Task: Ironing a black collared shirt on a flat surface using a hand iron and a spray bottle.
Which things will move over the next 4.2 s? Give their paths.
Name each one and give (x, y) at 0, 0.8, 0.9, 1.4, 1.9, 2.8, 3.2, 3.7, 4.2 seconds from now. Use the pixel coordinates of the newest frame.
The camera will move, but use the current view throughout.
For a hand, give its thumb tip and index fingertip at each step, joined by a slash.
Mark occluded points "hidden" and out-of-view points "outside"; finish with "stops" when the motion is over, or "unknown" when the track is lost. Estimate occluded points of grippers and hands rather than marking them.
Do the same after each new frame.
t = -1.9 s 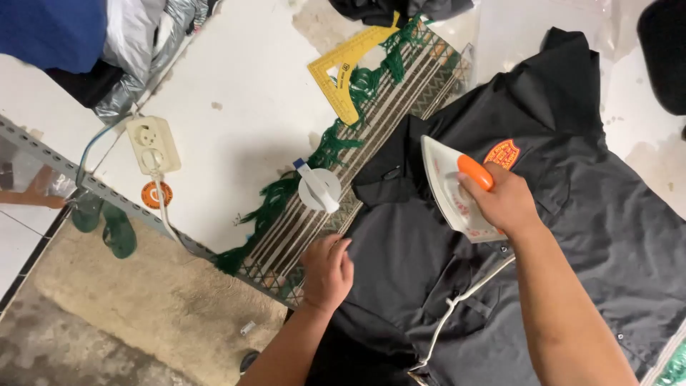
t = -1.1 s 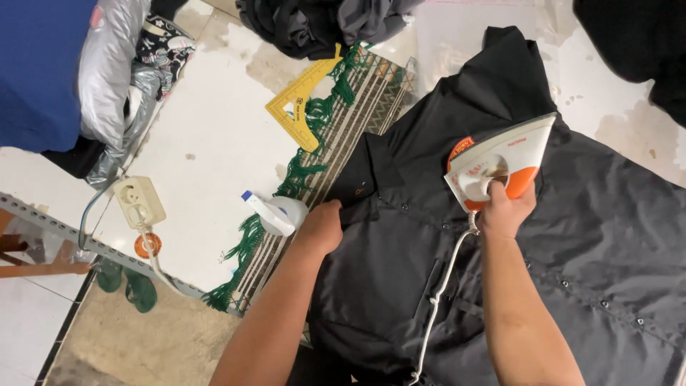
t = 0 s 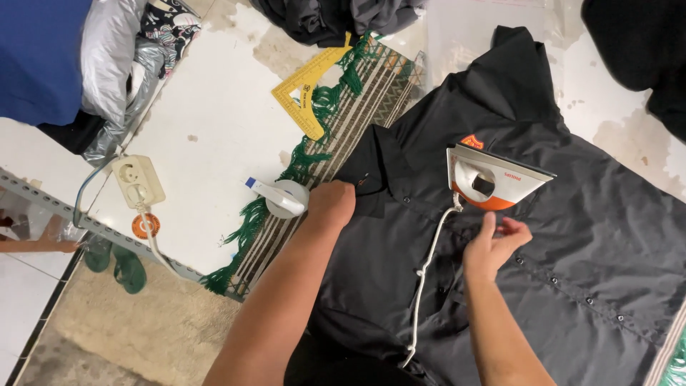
white and orange clothes iron: (493, 180) (493, 180) (493, 180) (496, 179) (443, 218) (389, 237) (391, 234) (377, 217) (383, 218)
left hand: (344, 198)/(342, 203) (341, 191)/(340, 192) (341, 192)/(340, 191) (356, 194)/(345, 194) (352, 201)/(360, 195) (343, 209)/(347, 192) (336, 215)/(340, 195) (336, 225)/(332, 201) (336, 229)/(326, 206)
right hand: (489, 215)/(509, 223) (375, 204)/(383, 208) (375, 204)/(384, 209) (466, 198)/(505, 212) (437, 223)/(452, 219) (379, 227)/(400, 229) (378, 224)/(402, 226) (366, 219)/(389, 212) (369, 208)/(394, 207)

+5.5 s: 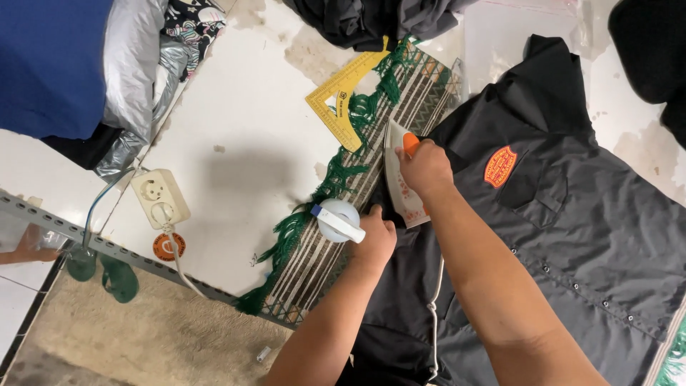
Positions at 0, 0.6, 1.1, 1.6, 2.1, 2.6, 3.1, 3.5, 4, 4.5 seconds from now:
white and orange clothes iron: (406, 174) (512, 243) (529, 291) (543, 286) (515, 248) (477, 200) (451, 178) (446, 182) (575, 224) (546, 296)
black collared shirt with orange patch: (525, 255) (525, 255) (529, 261) (534, 264) (534, 262) (547, 268) (551, 261) (551, 259) (550, 260) (549, 265)
left hand: (385, 221)/(377, 211) (379, 212)/(367, 188) (416, 162)/(440, 132) (408, 166)/(411, 161) (398, 154)/(412, 141) (445, 153)/(423, 147) (438, 143)/(428, 137) (420, 138)/(414, 131) (453, 110)/(447, 113) (419, 284)/(424, 267)
right hand: (397, 154)/(421, 158) (539, 234)/(538, 250) (561, 301)/(564, 315) (581, 276)/(582, 297) (549, 237)/(552, 244) (497, 193)/(507, 197) (468, 161)/(480, 168) (462, 155)/(475, 166) (607, 224)/(607, 231) (567, 298)/(576, 299)

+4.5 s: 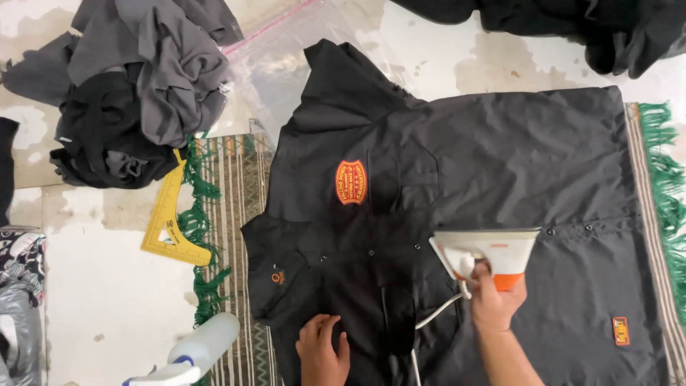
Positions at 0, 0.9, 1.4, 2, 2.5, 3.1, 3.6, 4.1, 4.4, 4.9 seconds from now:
white and orange clothes iron: (487, 259) (495, 305) (561, 300) (530, 306) (519, 296) (519, 302) (484, 323) outside outside outside
black collared shirt with orange patch: (450, 241) (463, 260) (476, 269) (480, 275) (473, 263) (486, 283) (463, 307) (370, 338) stops
left hand: (344, 335)/(337, 317) (306, 378)/(283, 382) outside/(280, 385) outside outside/(278, 385) outside outside outside outside outside
right hand: (482, 266)/(491, 262) (518, 337)/(530, 346) (577, 326)/(590, 320) (538, 359)/(549, 350) (616, 366)/(640, 378) (542, 368)/(557, 345) outside/(486, 381) outside outside outside

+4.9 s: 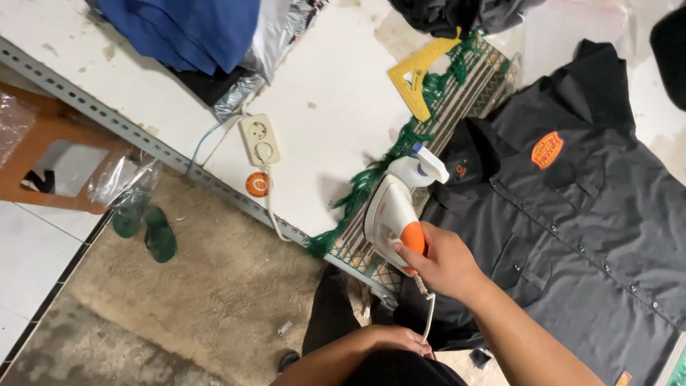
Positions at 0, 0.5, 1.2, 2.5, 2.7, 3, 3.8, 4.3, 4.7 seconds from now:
white and orange clothes iron: (394, 224) (370, 200) (341, 154) hidden hidden hidden (318, 143) stops
black collared shirt with orange patch: (573, 241) (573, 241) (573, 241) hidden hidden hidden (524, 255) (510, 276) (532, 275)
left hand: (432, 350)/(432, 359) (321, 304)/(323, 319) (294, 258)/(285, 242) unknown
right hand: (397, 245)/(413, 252) (377, 233)/(389, 239) (327, 187)/(339, 182) (599, 318)/(609, 318) (619, 335)/(637, 337) (628, 335)/(636, 345) outside outside (583, 259)/(594, 254)

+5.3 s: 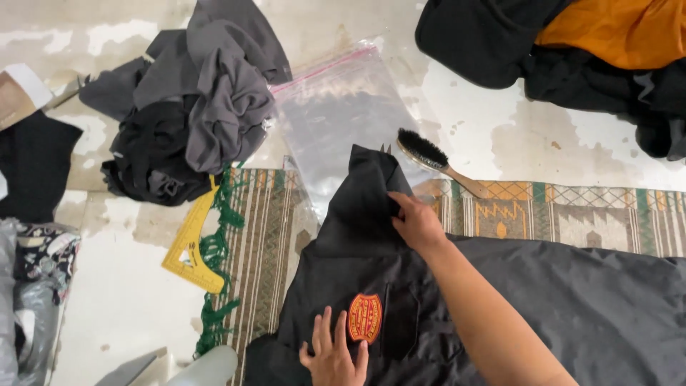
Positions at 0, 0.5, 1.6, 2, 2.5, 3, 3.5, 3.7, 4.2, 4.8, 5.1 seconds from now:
black collared shirt with orange patch: (466, 327) (481, 308) (503, 265) (503, 265) (503, 265) (503, 265) (503, 265) (490, 273) (468, 280) (470, 311) (470, 311)
wooden brush with black bristles: (439, 162) (439, 162) (481, 151) stops
left hand: (365, 340)/(343, 311) (359, 189)/(343, 180) (434, 277)/(428, 249) (386, 235)/(372, 207) (387, 221)/(373, 204) (384, 210)/(381, 187) (375, 201)/(369, 187) (360, 157)/(358, 144) (370, 150)/(365, 147) (378, 214)/(361, 185) (349, 245)/(340, 222)
right hand: (396, 219)/(390, 192) (397, 218)/(403, 193) (474, 191)/(493, 178) (421, 225)/(436, 219) (430, 197)/(435, 207) (421, 202)/(424, 187) (395, 228)/(411, 200) (418, 206)/(422, 193) (437, 179)/(445, 178) (388, 235)/(402, 201) (389, 233)/(400, 201)

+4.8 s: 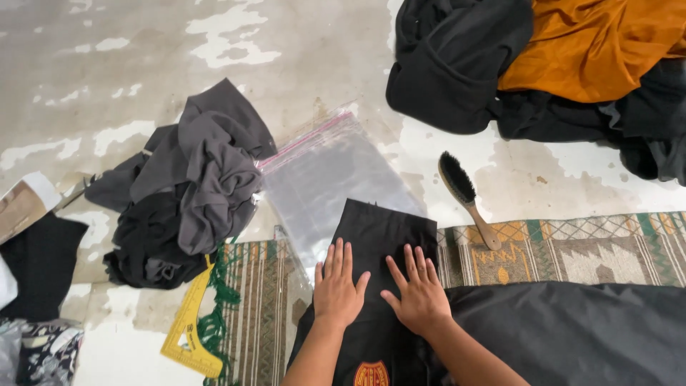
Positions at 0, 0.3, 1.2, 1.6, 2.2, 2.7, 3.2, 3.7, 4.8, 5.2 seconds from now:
black collared shirt with orange patch: (477, 338) (477, 338) (477, 338) (477, 338) outside outside outside outside outside outside
left hand: (368, 272)/(349, 243) (341, 310)/(330, 285) outside outside/(291, 362) outside/(290, 376) outside outside outside (293, 362)/(288, 362) outside/(299, 357)
right hand: (382, 292)/(389, 256) (383, 290)/(391, 253) (361, 384)/(358, 349) (348, 352)/(356, 318) (337, 322)/(316, 300) (333, 325)/(325, 313) (349, 311)/(334, 303) (327, 319)/(317, 305) (310, 357)/(302, 324) (311, 368)/(299, 334)

